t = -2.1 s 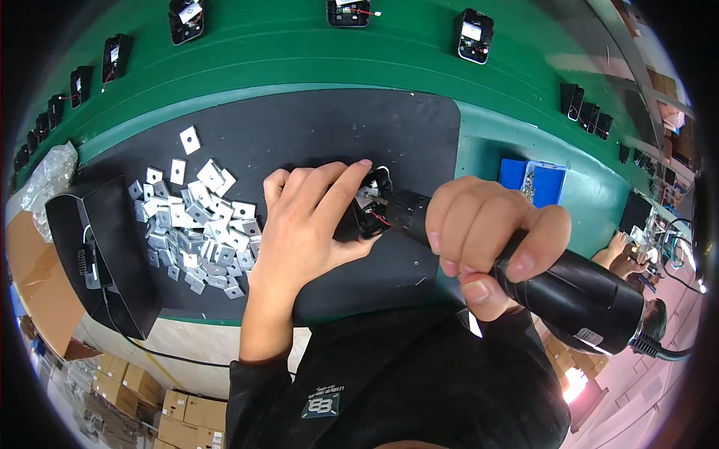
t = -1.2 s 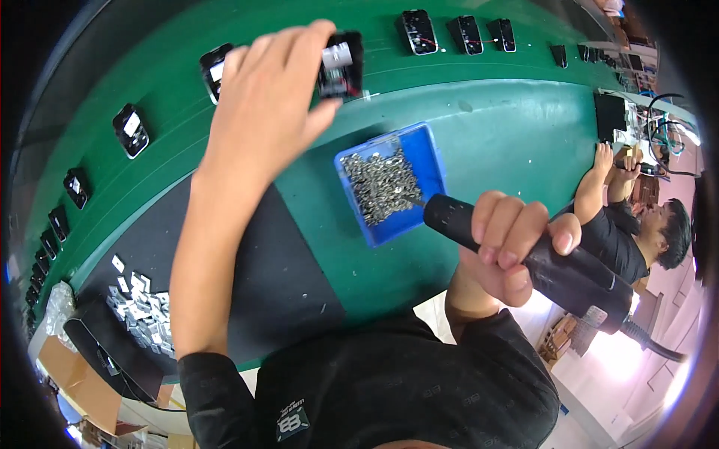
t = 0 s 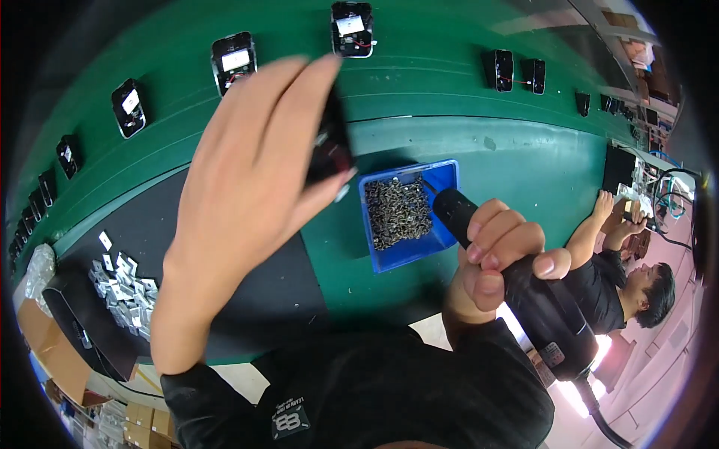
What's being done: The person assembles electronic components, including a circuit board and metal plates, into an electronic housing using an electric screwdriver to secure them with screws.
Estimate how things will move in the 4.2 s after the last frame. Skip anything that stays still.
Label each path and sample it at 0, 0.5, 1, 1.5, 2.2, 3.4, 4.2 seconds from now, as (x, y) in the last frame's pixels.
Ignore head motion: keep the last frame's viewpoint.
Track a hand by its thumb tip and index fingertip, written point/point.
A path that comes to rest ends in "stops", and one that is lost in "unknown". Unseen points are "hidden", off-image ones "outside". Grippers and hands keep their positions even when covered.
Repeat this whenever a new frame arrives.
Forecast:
black electric screwdriver: (522, 286) (507, 255) (529, 265) (530, 276) (524, 277) (505, 317) (441, 372)
black electronic housing: (324, 140) (230, 245) stops
square metal plate: hidden hidden (195, 318) (188, 309) (201, 297) (229, 235) (229, 235)
left hand: (325, 172)/(339, 65) (256, 276)/(201, 215) (206, 316)/(180, 298) (191, 313)/(180, 306) (209, 302)/(193, 297) (294, 292)/(267, 261) (312, 365)/(292, 328)
right hand: (473, 274)/(539, 270) (456, 219)/(521, 203) (545, 274)/(577, 259) (549, 299)/(592, 264) (545, 312)/(591, 275) (523, 375)/(584, 337) (481, 442)/(537, 418)

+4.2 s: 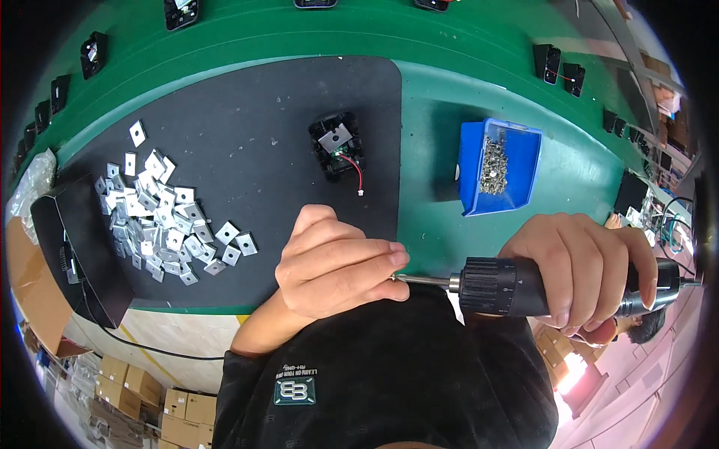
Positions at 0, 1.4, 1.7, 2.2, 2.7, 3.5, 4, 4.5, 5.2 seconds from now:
black electric screwdriver: (562, 287) (509, 195) (502, 219) (592, 276) (601, 206) (596, 236) (596, 254) (592, 260) (586, 264)
black electronic housing: (337, 146) (345, 152) (343, 149) (374, 113) (501, 12) outside stops
black electronic housing: (547, 63) (547, 63) (547, 63) (547, 63) (547, 63) (497, 48) (307, 136) stops
square metal plate: (335, 138) (349, 141) (349, 136) (370, 101) (489, 5) outside outside stops
square metal plate: hidden hidden hidden hidden hidden hidden hidden (217, 201) (306, 126)
left hand: (411, 300)/(398, 253) (349, 192)/(340, 123) (350, 191)/(347, 119) (359, 154)/(372, 70) (496, 33)/outside (472, 89)/(509, 19) (275, 181)/(236, 122) (213, 215)/(198, 210) (301, 140)/(292, 124)
right hand: (596, 351)/(643, 302) (456, 223)/(560, 172) (429, 253)/(501, 223) (573, 335)/(624, 310) (570, 208)/(608, 190) (590, 269)/(631, 241) (613, 297)/(640, 265) (606, 306)/(637, 270) (593, 320)/(630, 281)

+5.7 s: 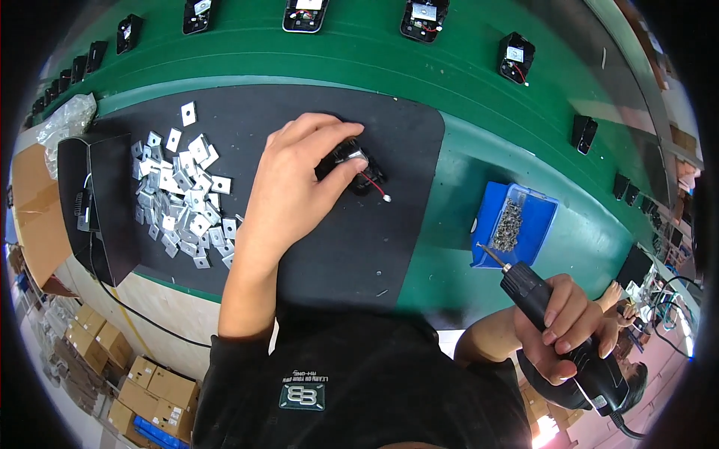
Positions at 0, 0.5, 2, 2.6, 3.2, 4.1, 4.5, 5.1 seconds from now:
black electric screwdriver: (564, 333) (560, 339) (545, 368) (543, 361) (539, 333) (492, 250) (469, 285) (589, 337)
black electronic housing: (355, 166) (355, 175) (364, 182) (364, 182) (364, 182) (370, 188) (366, 184) (415, 149)
square metal plate: (353, 156) (360, 164) (361, 173) (361, 173) (361, 173) (379, 178) (375, 173) (414, 135)
left hand: (354, 164)/(354, 128) (360, 171)/(363, 139) (416, 303)/(435, 281) (413, 308)/(426, 284) (357, 240)/(347, 153) (365, 219)/(380, 157) (363, 215)/(378, 153) (401, 175)/(441, 107)
right hand: (556, 385)/(604, 351) (552, 389)/(601, 356) (554, 430)/(593, 406) (544, 427)/(587, 405) (540, 415)/(600, 377) (439, 276)/(540, 224) (388, 274)/(459, 274) (574, 355)/(613, 345)

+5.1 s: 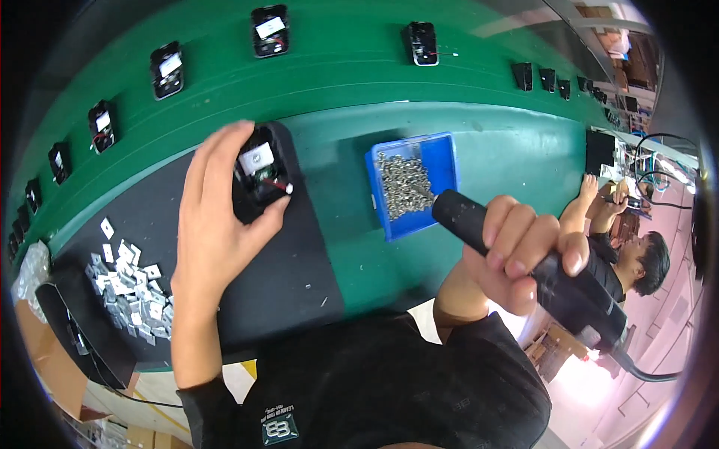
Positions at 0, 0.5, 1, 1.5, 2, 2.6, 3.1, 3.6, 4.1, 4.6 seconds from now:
black electric screwdriver: (534, 267) (517, 198) (522, 189) (538, 222) (541, 249) (558, 266) (555, 265) (542, 266) (539, 264) (500, 300)
black electronic housing: (261, 171) (370, 27) (344, 20) stops
black electronic housing: (421, 44) (421, 44) (423, 49) (249, 189) (240, 226) stops
square metal plate: (256, 158) (303, 70) (342, 16) stops
square metal plate: hidden hidden hidden hidden hidden (219, 304) (213, 284) (222, 260) (237, 216) (231, 224)
left hand: (266, 197)/(250, 126) (378, 48)/(383, 2) (418, 53)/(428, 9) (251, 214)/(240, 144) (209, 305)/(191, 282) (203, 304)/(190, 297) (220, 296)/(200, 286) (217, 262)/(205, 260) (238, 226)/(222, 197) (328, 288)/(296, 259)
right hand: (520, 298)/(577, 261) (469, 195)/(518, 171) (482, 203)/(535, 174) (540, 251)/(576, 212) (571, 259)/(597, 229) (591, 300)/(614, 272) (588, 296)/(614, 265) (578, 305)/(608, 263) (569, 300)/(603, 255) (528, 361)/(579, 316)

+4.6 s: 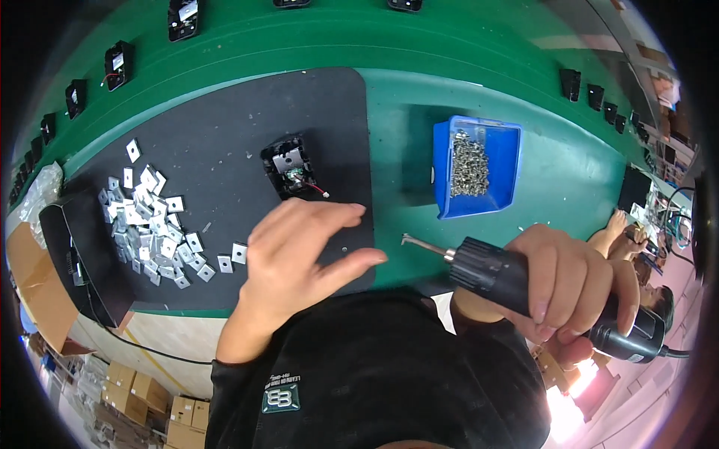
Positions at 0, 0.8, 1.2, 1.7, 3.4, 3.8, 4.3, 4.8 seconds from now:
black electric screwdriver: (558, 297) (551, 314) (546, 313) (514, 268) (586, 266) (581, 207) (592, 208) (600, 238)
black electronic housing: (289, 167) (289, 167) (289, 167) (289, 167) (289, 144) (477, 30) outside outside
square metal plate: (288, 161) (288, 161) (288, 161) (288, 161) (290, 135) (477, 23) (446, 2) outside
left hand: (377, 253)/(353, 213) (393, 285)/(390, 260) (391, 285)/(385, 258) (308, 212)/(281, 130) (299, 181)/(286, 104) (458, 59)/outside (463, 33)/outside (542, 97)/(555, 53)
right hand: (572, 363)/(622, 327) (572, 385)/(621, 346) (565, 387)/(617, 353) (526, 344)/(612, 277) (564, 289)/(613, 276) (548, 188)/(592, 173) (562, 204)/(605, 198) (569, 259)/(609, 239)

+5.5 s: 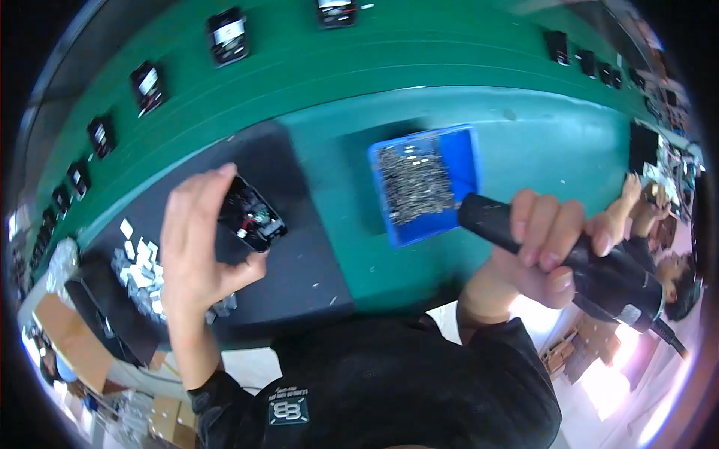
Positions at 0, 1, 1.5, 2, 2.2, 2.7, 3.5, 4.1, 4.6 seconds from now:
black electric screwdriver: (562, 258) (560, 225) (564, 234) (566, 264) (549, 293) (502, 341) (430, 364) (354, 344) (260, 325)
black electronic housing: (249, 214) (238, 237) (238, 237) (238, 237) (238, 237) (238, 237) (238, 237) (238, 237) (255, 230)
square metal plate: hidden (239, 289) (240, 235) (233, 231) (233, 231) (233, 231) (233, 231) (233, 231) (249, 223)
left hand: (251, 242)/(232, 166) (244, 294)/(233, 292) (242, 243)/(231, 240) (226, 240)/(213, 206) (253, 287)/(231, 265) (357, 289)/(348, 272) (328, 291)/(319, 278) (303, 289)/(283, 262) (265, 260)/(226, 205)
right hand: (559, 288)/(606, 240) (570, 237)/(597, 184) (569, 245)/(599, 195) (590, 299)/(631, 246) (583, 365)/(642, 301) (516, 423)/(591, 380) (443, 440)/(521, 416) (370, 434)/(426, 407) (272, 391)/(254, 372)

